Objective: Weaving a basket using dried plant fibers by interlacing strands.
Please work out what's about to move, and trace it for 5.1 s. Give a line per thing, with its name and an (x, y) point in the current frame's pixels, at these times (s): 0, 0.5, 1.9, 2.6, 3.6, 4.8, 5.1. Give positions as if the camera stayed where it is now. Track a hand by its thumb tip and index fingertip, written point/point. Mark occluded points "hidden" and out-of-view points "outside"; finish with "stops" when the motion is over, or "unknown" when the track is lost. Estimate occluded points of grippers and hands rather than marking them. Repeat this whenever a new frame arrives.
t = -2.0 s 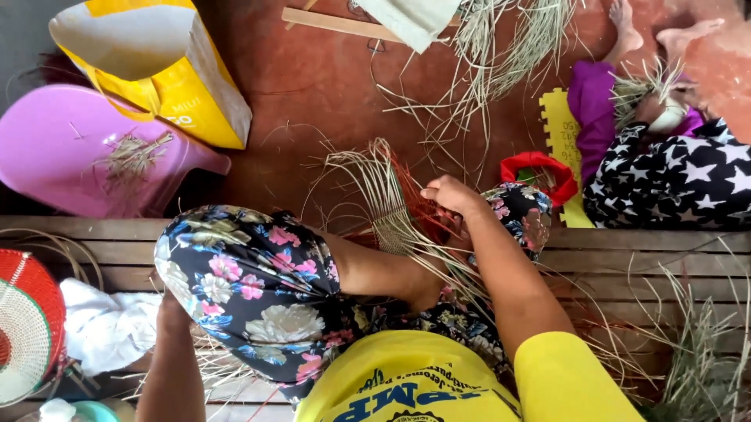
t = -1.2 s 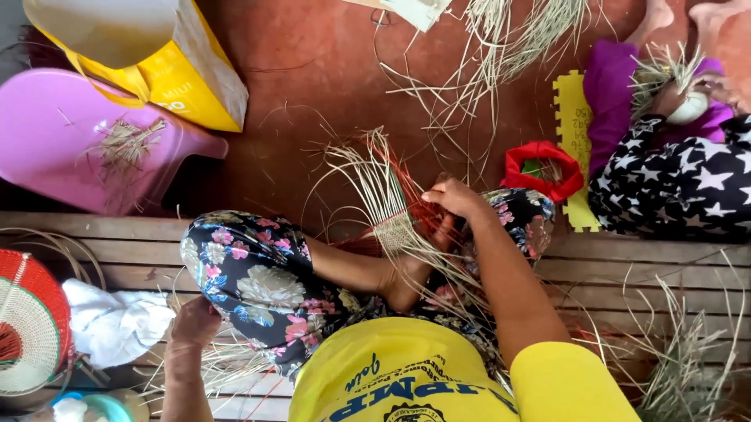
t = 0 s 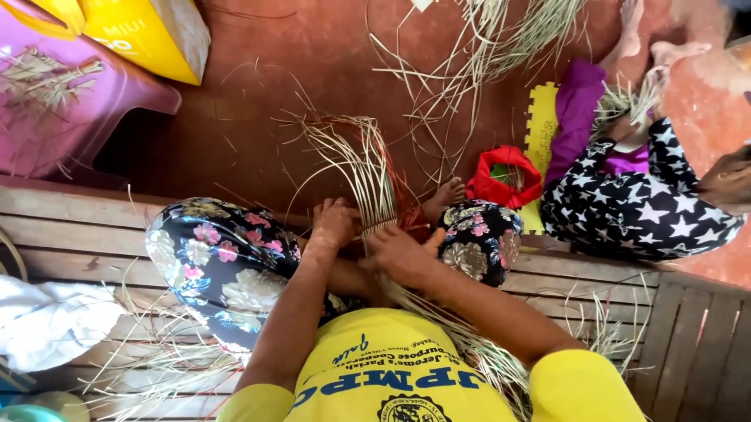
partly woven basket with long straw and red strands: (380, 229) (374, 234) (365, 237) (369, 237) stops
left hand: (354, 224)/(361, 219) (348, 230)/(349, 218) (347, 229)/(347, 216) (346, 227)/(344, 218) (347, 223)/(346, 215) (349, 225)/(344, 210) (352, 227)/(347, 209)
right hand: (371, 265)/(364, 260) (424, 111)/(446, 68) (363, 235)/(377, 237) (362, 233)/(375, 231) (361, 229)/(368, 224) (366, 237)/(374, 231) (364, 221)/(372, 217)

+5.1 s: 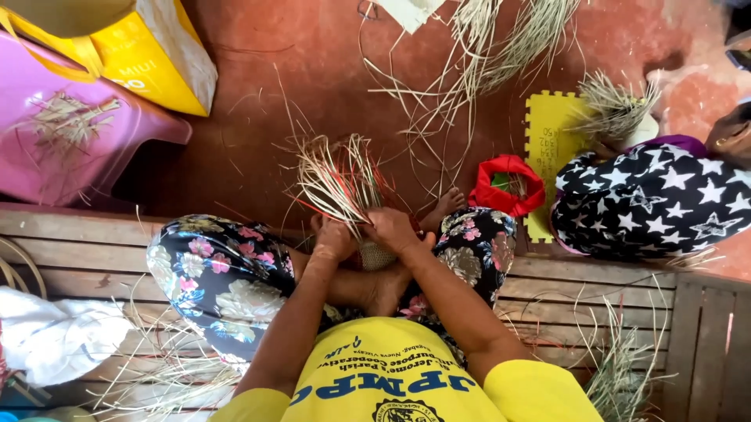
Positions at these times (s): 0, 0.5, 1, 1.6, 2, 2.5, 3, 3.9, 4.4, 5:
left hand: (355, 236)/(349, 219) (354, 230)/(351, 219) (353, 235)/(348, 224) (350, 235)/(348, 221) (351, 240)/(346, 221) (355, 237)/(353, 223) (359, 236)/(357, 228) (362, 237)/(360, 228) (364, 238)/(360, 235) (368, 242)/(362, 237)
right hand: (362, 227)/(369, 223) (366, 233)/(372, 230) (368, 241)/(370, 238) (362, 230)/(376, 229) (363, 225)/(374, 227) (371, 238)/(381, 235) (374, 234)/(381, 232) (370, 224)/(376, 221) (374, 228)/(386, 227) (377, 230)/(387, 229)

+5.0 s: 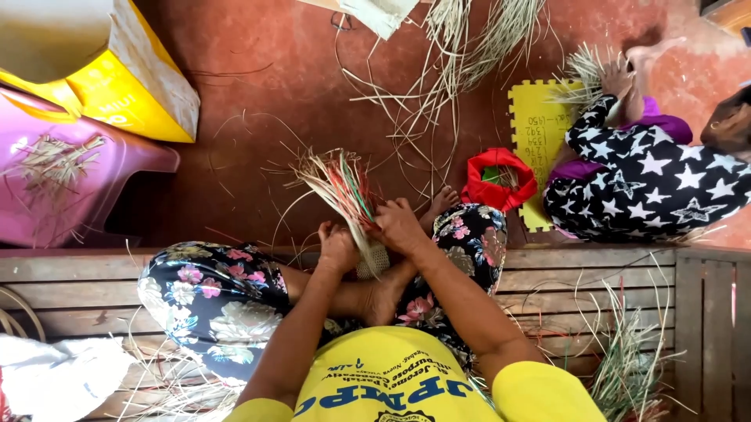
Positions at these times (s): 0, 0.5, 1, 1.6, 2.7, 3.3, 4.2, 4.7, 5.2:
left hand: (364, 244)/(358, 239) (355, 234)/(351, 238) (348, 235)/(349, 237) (355, 232)/(353, 234) (360, 233)/(355, 231) (365, 246)/(359, 231) (361, 235)/(358, 234) (367, 238)/(360, 236) (356, 238)/(354, 236)
right hand: (370, 232)/(380, 230) (369, 233)/(375, 229) (367, 232)/(375, 229) (370, 234)/(375, 230) (358, 213)/(372, 215) (367, 230)/(372, 221) (371, 233)/(374, 226) (362, 223)/(374, 219) (376, 238)/(383, 230)

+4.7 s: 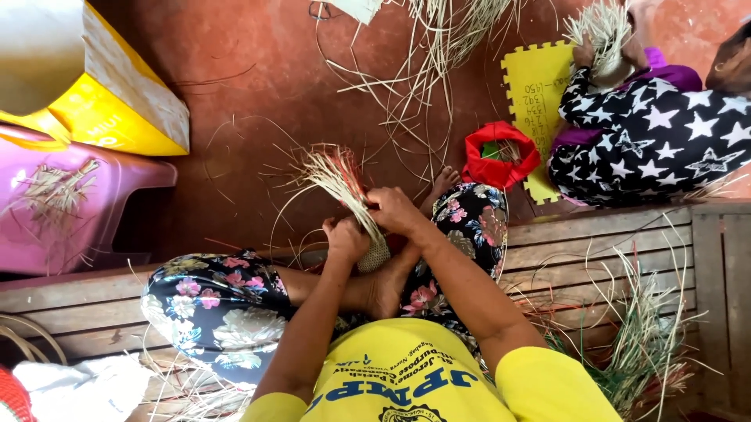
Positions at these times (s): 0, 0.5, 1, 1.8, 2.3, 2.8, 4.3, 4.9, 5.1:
partly woven basket with long straw and red strands: (371, 243) (368, 242) (369, 238) (364, 242) (363, 242) (366, 245) (359, 246) stops
left hand: (368, 230)/(362, 229) (359, 231)/(358, 230) (357, 217)/(354, 220) (351, 222)/(348, 226) (356, 226)/(354, 221) (358, 225)/(356, 225) (351, 228)/(350, 228) (340, 233)/(337, 236) (352, 231)/(345, 234)
right hand: (360, 216)/(372, 212) (376, 230)/(383, 221) (375, 217)/(379, 211) (370, 225)/(378, 219) (369, 211)/(373, 206) (365, 203)/(369, 198) (365, 214)/(370, 202) (370, 228)/(374, 221) (374, 230)/(380, 221)

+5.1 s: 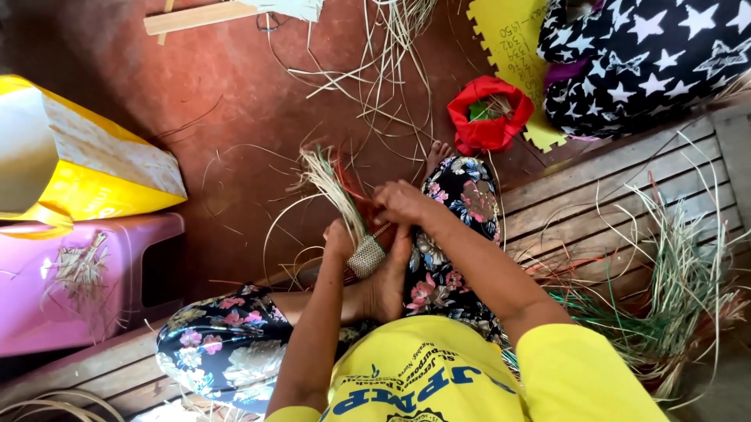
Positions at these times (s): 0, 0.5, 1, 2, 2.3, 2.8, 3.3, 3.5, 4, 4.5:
left hand: (362, 230)/(356, 234) (360, 231)/(357, 233) (367, 224)/(358, 225) (364, 223)/(360, 228) (363, 218)/(356, 223) (357, 227)/(358, 228) (365, 224)/(361, 228) (363, 223)/(365, 224) (363, 218)/(358, 227) (368, 215)/(360, 220)
right hand: (373, 228)/(378, 217) (367, 225)/(372, 217) (360, 206)/(366, 202) (372, 224)/(383, 214) (360, 206)/(368, 200) (371, 219)/(379, 210) (372, 214)/(377, 209) (375, 218)/(378, 213) (372, 208)/(375, 203) (366, 200)/(373, 201)

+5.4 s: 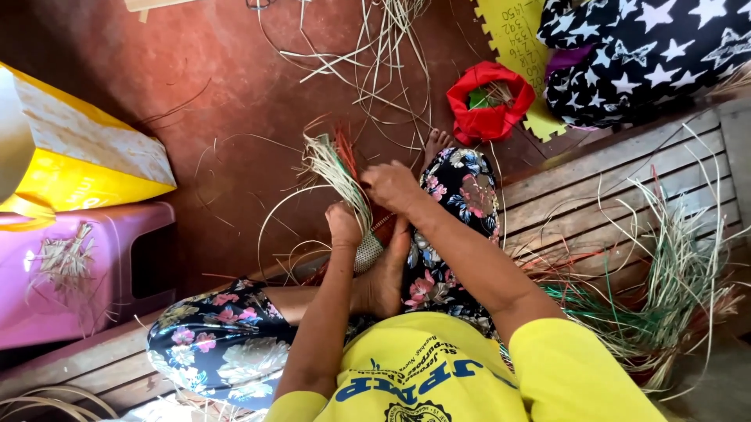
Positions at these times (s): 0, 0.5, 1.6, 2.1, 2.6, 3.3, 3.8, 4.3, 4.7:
partly woven basket with long straw and red strands: (368, 243) (365, 243) (358, 253) (352, 265) (339, 270) (349, 253) (354, 249) (367, 241) (362, 241)
left hand: (366, 208)/(355, 213) (359, 210)/(357, 213) (342, 189)/(337, 186) (334, 172)/(338, 145) (262, 134)/(261, 145) (131, 126)/(134, 119) (283, 233)/(278, 223) (344, 236)/(338, 235) (339, 230)/(333, 229)
right hand: (364, 190)/(365, 184) (371, 202)/(368, 201) (360, 243)/(358, 231) (367, 262)/(363, 252) (407, 293)/(394, 281) (564, 314)/(552, 314) (509, 309)/(502, 300) (374, 196)/(374, 190) (372, 194)/(371, 192)

